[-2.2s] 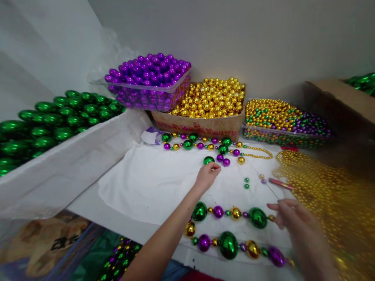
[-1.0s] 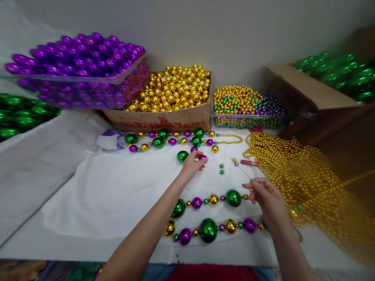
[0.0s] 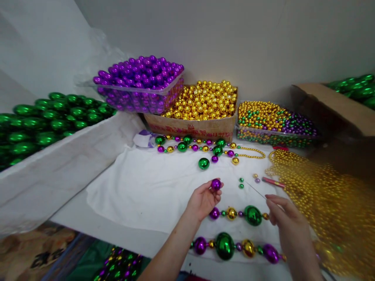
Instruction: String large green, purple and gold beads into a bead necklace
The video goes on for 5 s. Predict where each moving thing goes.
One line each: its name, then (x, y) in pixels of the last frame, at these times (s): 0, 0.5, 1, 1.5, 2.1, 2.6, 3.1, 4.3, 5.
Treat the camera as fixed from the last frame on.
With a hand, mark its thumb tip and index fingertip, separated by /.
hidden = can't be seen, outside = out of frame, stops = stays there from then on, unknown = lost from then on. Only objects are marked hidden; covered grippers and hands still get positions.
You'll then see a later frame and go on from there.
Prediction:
large purple bead: (216, 184) (211, 183) (211, 184) (213, 185) (214, 186) (213, 186) (215, 184) (261, 203) (254, 200)
long beading needle: (256, 190) (238, 193) (232, 196) (230, 197) (227, 193) (225, 194) (214, 182) (254, 175) (263, 178)
left hand: (213, 182)/(218, 180) (208, 181)/(214, 180) (208, 182)/(212, 182) (210, 182)/(214, 182) (211, 183)/(215, 183) (210, 183)/(214, 183) (212, 182)/(215, 180) (246, 164)/(251, 166) (265, 210)/(265, 200)
right hand: (268, 200)/(269, 201) (267, 205)/(271, 210) (254, 213)/(251, 214) (242, 214)/(237, 216) (233, 202)/(229, 206) (230, 202)/(226, 207) (231, 198)/(224, 200) (265, 189)/(260, 190) (277, 188)/(276, 188)

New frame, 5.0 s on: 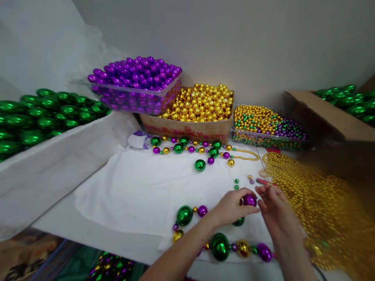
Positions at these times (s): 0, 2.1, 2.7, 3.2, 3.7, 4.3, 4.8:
large purple bead: (250, 201) (254, 214) stops
small green bead: (236, 187) (236, 187) (230, 184) (224, 182) (217, 185) (227, 188) (242, 196)
long beading needle: (258, 180) (260, 195) (270, 195) (253, 192) (244, 194) (221, 187) (221, 180)
right hand: (271, 189)/(270, 189) (281, 205)/(281, 206) (301, 213)/(304, 220) (286, 206)/(287, 208) (278, 206)/(278, 208) (249, 200)/(246, 202) (242, 200)/(239, 191)

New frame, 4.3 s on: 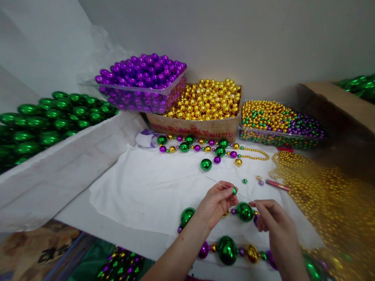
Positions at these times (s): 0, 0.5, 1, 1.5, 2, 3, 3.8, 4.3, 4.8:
small green bead: (234, 190) (250, 199) (272, 218) (272, 218) (272, 218) hidden hidden hidden hidden
large gold bead: (238, 162) (238, 162) (238, 162) (233, 170) (227, 181) (227, 189) (226, 191) (224, 191) (222, 191)
long beading needle: (229, 189) (229, 181) (257, 190) (270, 191) (257, 198) (240, 205) (240, 211) (238, 204) (236, 202)
left hand: (234, 191)/(231, 188) (248, 193)/(248, 195) (260, 191)/(261, 192) (244, 165)/(247, 162) (224, 177)/(229, 179) (222, 185)/(227, 186) (222, 186)/(226, 190) (221, 187)/(223, 189) (220, 187)/(222, 189)
right hand: (259, 205)/(255, 206) (251, 204)/(247, 193) (271, 201)/(269, 204) (299, 205)/(299, 211) (293, 213)/(292, 214) (255, 226)/(250, 222) (250, 226)/(245, 224) (247, 216)/(243, 218) (246, 215)/(242, 218)

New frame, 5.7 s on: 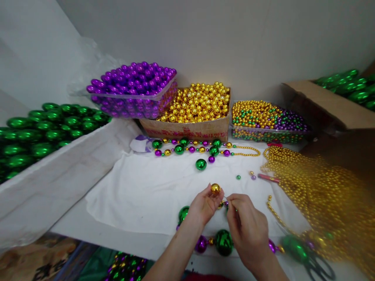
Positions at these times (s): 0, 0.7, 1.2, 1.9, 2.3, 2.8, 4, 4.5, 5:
large gold bead: (215, 189) (209, 188) (209, 188) (209, 188) (210, 189) (210, 190) (265, 207) (267, 204) (267, 204)
small purple bead: (254, 177) (254, 177) (254, 177) (254, 177) (254, 177) (254, 177) (254, 177) (247, 175) (239, 173)
long beading needle: (224, 197) (224, 198) (221, 197) (219, 197) (218, 195) (215, 192) (261, 184) (275, 182) (268, 174)
left hand: (211, 185)/(214, 186) (206, 183)/(209, 185) (205, 184)/(208, 185) (205, 185)/(207, 186) (207, 186)/(209, 186) (208, 186)/(211, 187) (245, 182)/(252, 181) (259, 180)/(260, 180) (241, 174)/(242, 170)
right hand: (231, 208)/(226, 208) (238, 211)/(235, 209) (235, 210)/(231, 207) (231, 210)/(227, 208) (226, 206)/(221, 205) (221, 202)/(216, 202) (275, 192)/(274, 195) (288, 202)/(288, 201) (290, 196)/(289, 201)

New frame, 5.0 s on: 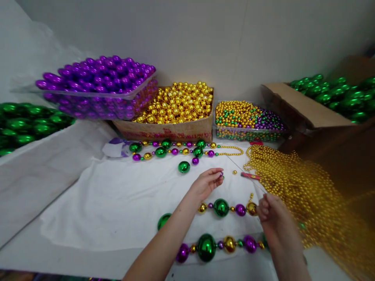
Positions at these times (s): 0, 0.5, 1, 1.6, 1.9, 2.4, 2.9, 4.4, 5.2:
small purple bead: (221, 175) (204, 187) (199, 193) (196, 189) (199, 190) (195, 191) (197, 193) stops
long beading needle: (247, 175) (252, 171) (242, 176) (247, 171) (248, 170) (245, 171) (228, 175) (229, 203) (226, 196)
left hand: (222, 176)/(223, 172) (204, 187)/(206, 186) (196, 191)/(199, 191) (194, 192)/(196, 185) (196, 194)/(197, 186) (193, 192)/(196, 188) (195, 196)/(197, 189) (195, 191)/(198, 189) (197, 191)/(200, 191)
right hand: (267, 195)/(266, 200) (271, 194)/(276, 205) (262, 196)/(267, 207) (258, 190)/(263, 199) (259, 188)/(264, 198) (260, 190)/(265, 200) (252, 194)/(255, 198) (252, 195)/(255, 199) (257, 195)/(259, 196)

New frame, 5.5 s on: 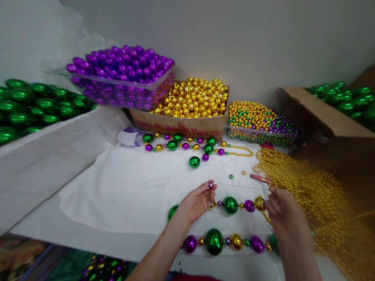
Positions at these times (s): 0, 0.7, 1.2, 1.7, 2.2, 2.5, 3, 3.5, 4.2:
long beading needle: (243, 187) (244, 187) (241, 189) (237, 194) (232, 195) (232, 195) (238, 192) (235, 192) (224, 196)
right hand: (276, 190)/(277, 194) (274, 192)/(273, 195) (273, 191)/(275, 196) (271, 202)/(270, 205) (262, 206)/(261, 206) (260, 205)/(259, 206) (269, 200)/(266, 200) (265, 201)/(263, 201) (241, 212)/(235, 206)

